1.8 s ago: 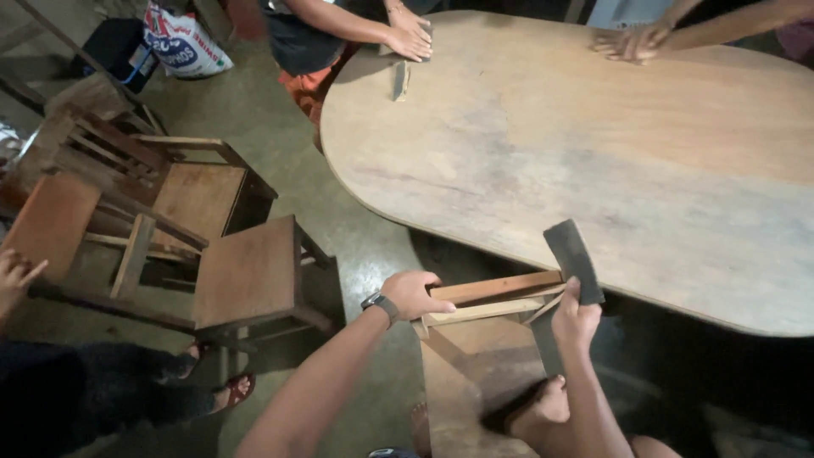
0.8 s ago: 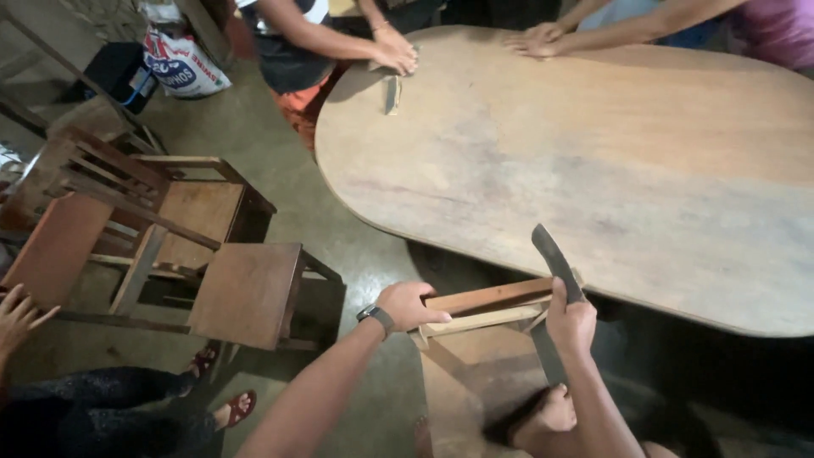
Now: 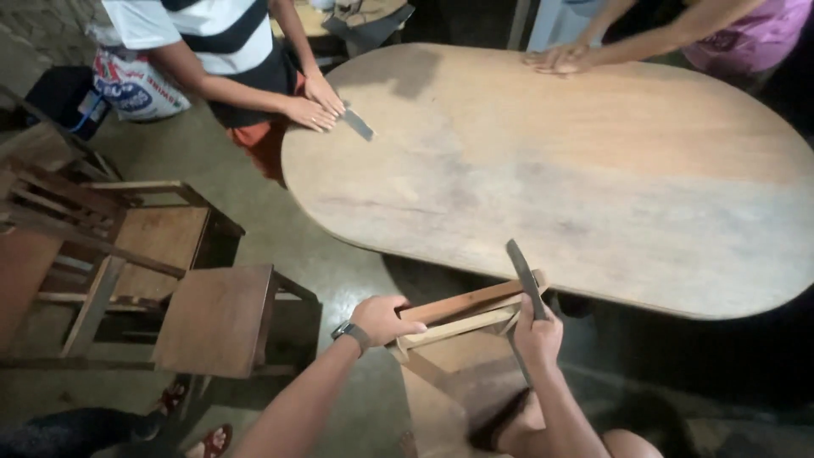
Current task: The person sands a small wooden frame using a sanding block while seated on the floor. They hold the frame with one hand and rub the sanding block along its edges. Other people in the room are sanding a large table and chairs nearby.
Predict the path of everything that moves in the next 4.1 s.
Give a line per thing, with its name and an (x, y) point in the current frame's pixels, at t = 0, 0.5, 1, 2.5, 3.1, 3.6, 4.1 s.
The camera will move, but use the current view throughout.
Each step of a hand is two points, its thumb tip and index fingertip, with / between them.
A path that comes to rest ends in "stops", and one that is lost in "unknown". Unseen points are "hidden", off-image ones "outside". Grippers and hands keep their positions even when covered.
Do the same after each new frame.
left hand: (426, 328)/(409, 311) (427, 329)/(412, 314) (427, 330)/(412, 313) (429, 331)/(413, 314) (416, 290)/(409, 314) stops

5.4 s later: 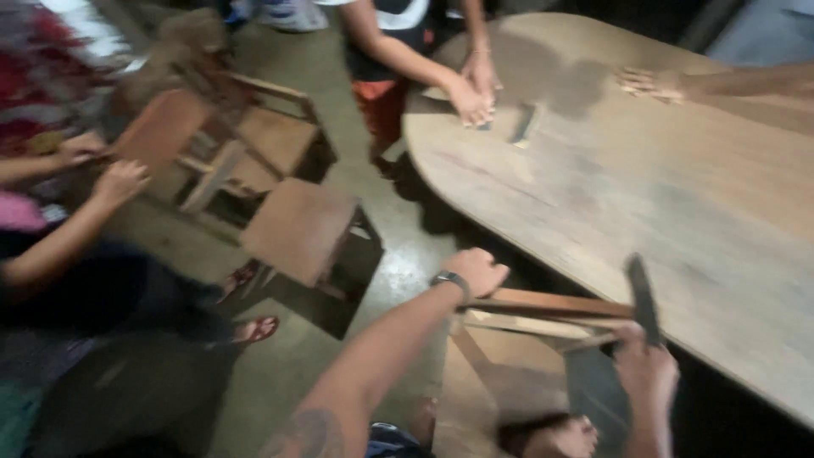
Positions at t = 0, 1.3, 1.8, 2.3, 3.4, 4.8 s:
dark sandpaper sheet: (642, 299) (654, 313) (652, 299) (621, 314) (634, 299) (640, 299)
small wooden chair with pale slat: (519, 346) (514, 349) (513, 349) (532, 344) (548, 349) (541, 343)
right hand: (636, 331)/(626, 352) (650, 331)/(638, 372) (651, 323)/(646, 353) (626, 342)/(621, 345) (632, 323)/(617, 338) (633, 326)/(618, 345)

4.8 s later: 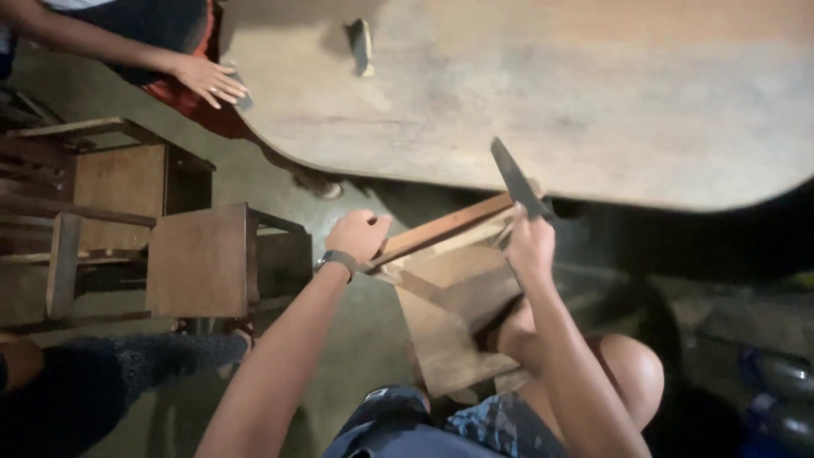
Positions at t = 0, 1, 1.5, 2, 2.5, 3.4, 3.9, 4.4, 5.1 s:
dark sandpaper sheet: (516, 179) (516, 181) (657, 135) (717, 151) (443, 272) (499, 209) (499, 190) (497, 203) (489, 207)
small wooden chair with pale slat: (452, 265) (450, 263) (462, 260) (465, 249) (488, 248) (473, 276) (472, 270) (477, 283) (464, 284)
left hand: (389, 219)/(380, 238) (395, 223)/(384, 242) (391, 228)/(382, 239) (385, 221)/(381, 239) (404, 214)/(407, 196) (522, 221)/(529, 193) (527, 204)/(527, 174) (523, 225)/(529, 192) (513, 232)/(525, 202)
right hand: (521, 207)/(516, 229) (526, 203)/(522, 228) (676, 175)/(646, 194) (717, 191)/(706, 207) (472, 260)/(487, 268) (508, 229)/(520, 187) (525, 217)/(526, 220) (538, 220)/(528, 210) (535, 227)/(530, 211)

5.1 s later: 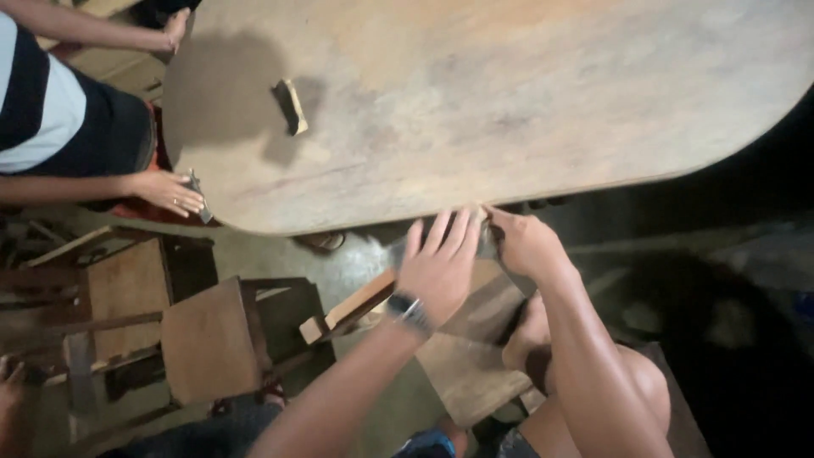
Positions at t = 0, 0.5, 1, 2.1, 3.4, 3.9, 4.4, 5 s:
dark sandpaper sheet: (439, 239) (454, 212) (436, 288) (378, 453) (380, 418) (369, 332) (362, 345) (355, 338)
small wooden chair with pale slat: (445, 318) (442, 303) (432, 295) (411, 305) (393, 348) (406, 316) (404, 313) (407, 307)
left hand: (470, 259)/(475, 223) (491, 226)/(486, 190) (461, 303)/(480, 276) (377, 441)/(378, 426) (375, 419)/(375, 403) (391, 341)/(352, 318) (379, 357)/(357, 334) (374, 343)/(345, 336)
right hand: (501, 240)/(494, 223) (512, 238)/(510, 234) (518, 241)/(501, 227) (494, 250)/(485, 209) (387, 301)/(378, 256) (419, 280)/(426, 249) (399, 282)/(413, 253) (400, 294)/(417, 265)

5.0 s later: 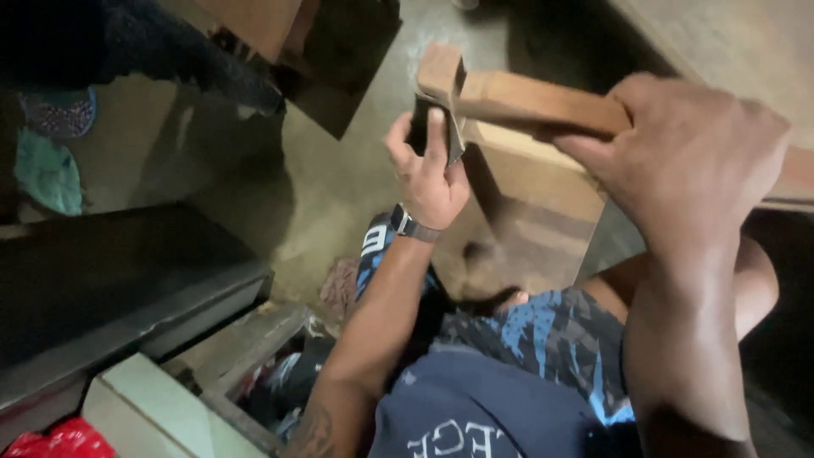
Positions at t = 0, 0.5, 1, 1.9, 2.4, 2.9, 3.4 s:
dark sandpaper sheet: (435, 130) (428, 128) (441, 84) (423, 151) (390, 153) (412, 144) (485, 106)
small wooden chair with pale slat: (534, 165) (549, 162) (530, 193) (555, 218) (515, 259) (527, 207) (553, 175)
left hand: (442, 155)/(434, 117) (439, 160)/(426, 108) (447, 119)/(458, 96) (413, 192)/(451, 152) (376, 173)/(401, 158) (396, 155)/(419, 143) (465, 125)/(493, 119)
right hand: (549, 143)/(624, 134) (549, 130)/(640, 124) (647, 191)/(665, 174) (610, 288)/(607, 296) (541, 403)/(573, 394) (570, 318)/(595, 296) (625, 200)/(666, 206)

